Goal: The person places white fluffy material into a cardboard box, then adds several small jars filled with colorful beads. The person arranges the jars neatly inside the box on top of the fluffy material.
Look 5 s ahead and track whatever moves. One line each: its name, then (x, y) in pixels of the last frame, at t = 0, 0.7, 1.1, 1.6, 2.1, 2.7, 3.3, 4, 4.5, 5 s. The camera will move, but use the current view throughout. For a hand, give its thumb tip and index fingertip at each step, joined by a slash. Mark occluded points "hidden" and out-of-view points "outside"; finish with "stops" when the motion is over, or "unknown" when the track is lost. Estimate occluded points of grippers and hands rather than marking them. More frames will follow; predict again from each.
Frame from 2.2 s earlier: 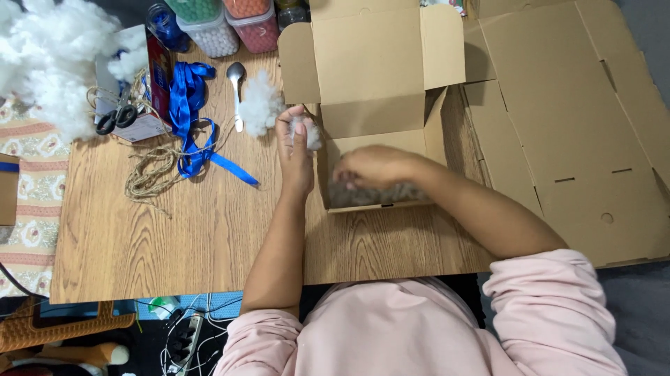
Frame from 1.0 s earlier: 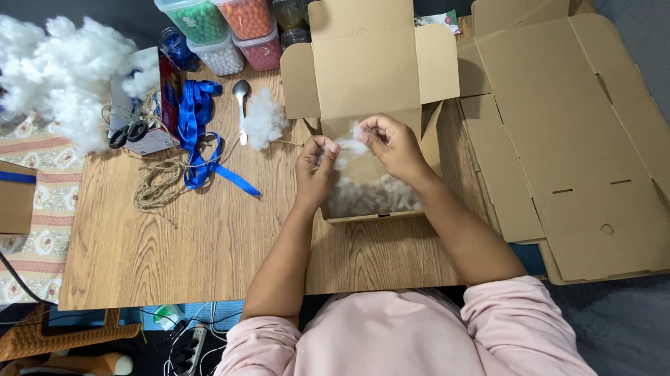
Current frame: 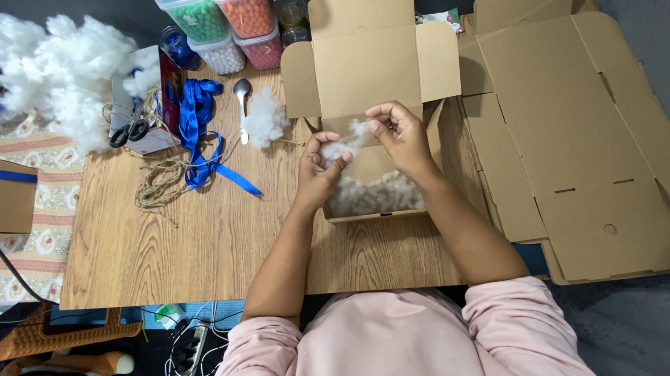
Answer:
small white fluff tuft: (343, 144) (333, 148) (338, 144) (349, 152) (351, 149) (343, 159) (353, 155) (361, 140) (365, 144) (359, 142)
left hand: (350, 153)/(336, 135) (330, 145)/(314, 135) (335, 142)/(318, 127) (361, 164)/(345, 139) (359, 163)/(347, 139) (358, 156)/(350, 143) (349, 150)/(344, 148) (344, 149)/(335, 132) (340, 147)/(329, 137) (353, 159)/(327, 129)
right hand: (371, 121)/(369, 111) (349, 160)/(348, 136) (360, 159)/(357, 133) (362, 151)/(358, 125) (367, 156)/(367, 127) (359, 153)/(358, 151) (364, 146)/(363, 133) (350, 159)/(351, 120) (365, 156)/(354, 126) (364, 145)/(356, 117)

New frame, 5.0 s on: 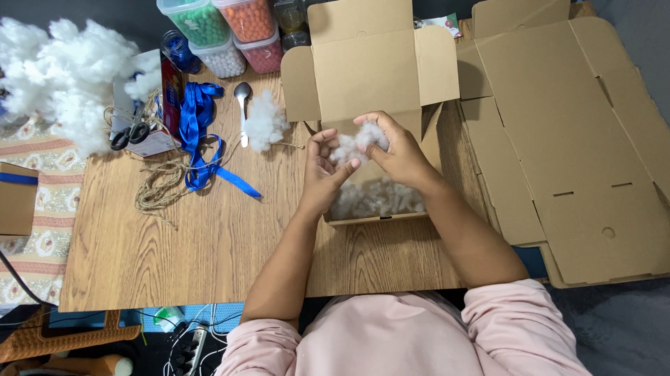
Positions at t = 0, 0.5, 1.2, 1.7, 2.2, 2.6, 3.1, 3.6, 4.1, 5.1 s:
small white fluff tuft: (358, 144) (371, 136) (372, 145) (370, 147) (371, 150) (371, 148) (376, 147) (388, 150) (394, 166) (386, 170)
left hand: (353, 161)/(327, 132) (351, 158)/(326, 131) (357, 162)/(343, 141) (360, 160)/(353, 142) (361, 161)/(355, 144) (348, 154)/(348, 153) (349, 154)/(348, 151) (327, 143)/(329, 132) (318, 141)/(321, 136) (279, 135)/(281, 132)
right hand: (363, 147)/(356, 120) (373, 145)/(368, 109) (360, 154)/(355, 121) (354, 165)/(350, 122) (358, 166)/(353, 118) (361, 158)/(355, 115) (371, 153)/(361, 125) (399, 140)/(394, 131) (407, 160)/(406, 151) (401, 169)/(394, 168)

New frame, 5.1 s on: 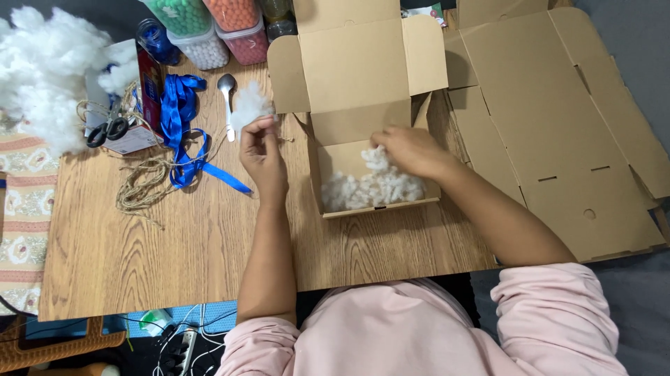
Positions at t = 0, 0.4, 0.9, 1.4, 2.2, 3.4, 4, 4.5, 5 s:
white fluff clump: (251, 107) (251, 107) (252, 116) (345, 140) (346, 140) (274, 135) stops
white fluff tuft: hidden hidden hidden hidden hidden (338, 152) (344, 146) (344, 147) (347, 140)
left hand: (270, 127)/(272, 123) (254, 133)/(237, 116) (248, 130)/(241, 123) (333, 150)/(319, 131) (322, 153)/(325, 145) (343, 157)/(343, 141) (359, 155)/(344, 140) (336, 143)/(336, 145) (350, 150)/(326, 125)
right hand: (393, 159)/(386, 158) (385, 173)/(378, 166) (363, 174)/(357, 161) (353, 170)/(344, 120) (379, 141)/(372, 129) (349, 170)/(337, 135) (355, 144)/(363, 145) (363, 150)/(369, 153) (357, 155)/(354, 129)

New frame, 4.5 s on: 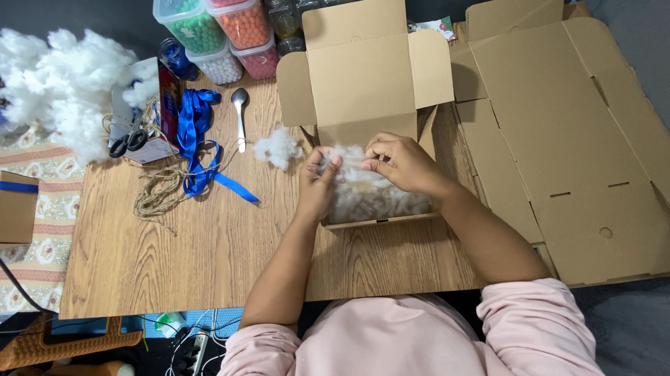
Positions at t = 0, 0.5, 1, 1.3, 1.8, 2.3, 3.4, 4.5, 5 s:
left hand: (339, 155)/(339, 157) (351, 162)/(329, 137) (363, 176)/(347, 154) (356, 163)/(342, 147) (351, 166)/(347, 162) (359, 174)/(353, 167) (363, 175)/(345, 140) (344, 158)/(329, 143) (353, 167)/(336, 150)
right hand: (364, 163)/(371, 166) (358, 167)/(356, 142) (350, 177)/(348, 151) (359, 161)/(353, 146) (361, 149)/(360, 141) (368, 137)/(364, 141) (362, 148)/(361, 147) (361, 167)/(354, 139) (357, 168)/(351, 138)

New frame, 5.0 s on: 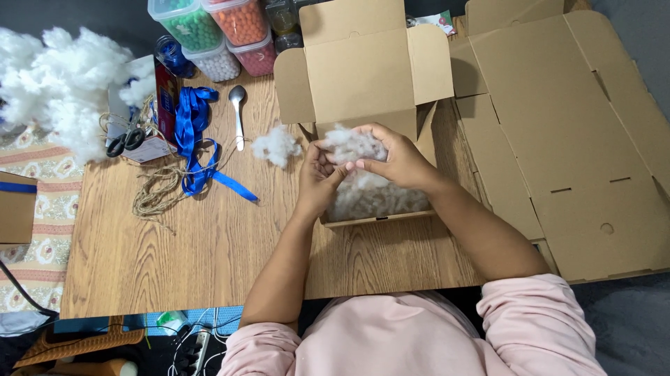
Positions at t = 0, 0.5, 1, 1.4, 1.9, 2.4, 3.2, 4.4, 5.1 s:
white fluff clump: (275, 145) (275, 145) (275, 145) (275, 145) (275, 145) (275, 145) (275, 145) (347, 162) (264, 159)
white fluff tuft: (353, 145) (356, 161) (348, 162) (351, 175) (352, 172) hidden hidden hidden hidden
left hand: (352, 164)/(335, 147) (342, 155)/(337, 150) (330, 149)/(321, 141) (330, 162)/(337, 159) (338, 175)/(339, 154) (377, 191)/(375, 161) (267, 120)/(264, 102) (350, 167)/(346, 159) (294, 136)/(285, 117)
right hand: (355, 166)/(350, 135) (356, 176)/(347, 151) (362, 161)/(355, 131) (368, 167)/(356, 142) (377, 187)/(371, 177) (404, 153)/(396, 128) (417, 151)/(411, 120) (358, 166)/(349, 158) (380, 134)/(374, 110)

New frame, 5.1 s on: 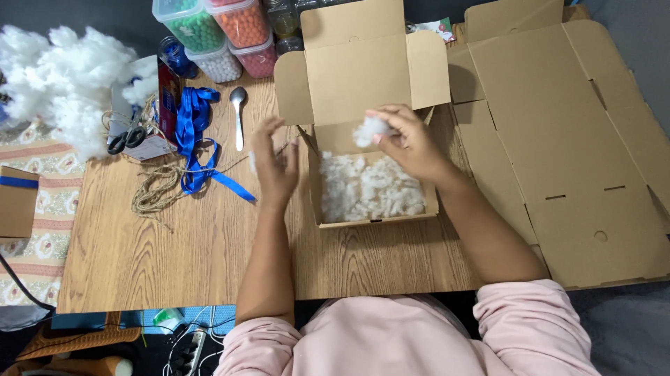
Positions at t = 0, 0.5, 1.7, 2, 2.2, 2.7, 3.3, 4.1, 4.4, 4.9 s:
small white fluff tuft: (371, 131) (350, 160) (335, 158) (344, 151) (350, 141) (357, 148) (348, 147) (358, 158) (360, 160) (363, 155)
left hand: (292, 138)/(283, 119) (345, 161)/(342, 152) (341, 155)/(336, 151) (347, 156)/(341, 142) (341, 155)/(337, 137) (345, 160)/(342, 156) (356, 167)/(343, 143) (358, 172)/(350, 158) (351, 167)/(348, 165) (347, 163)/(342, 162)
right hand: (376, 138)/(370, 115) (361, 159)/(359, 153) (360, 155)/(359, 134) (352, 163)/(354, 133) (363, 153)/(362, 125) (359, 158)/(353, 127) (355, 159)/(357, 134) (355, 168)/(346, 144) (348, 164)/(346, 151) (370, 142)/(366, 143)

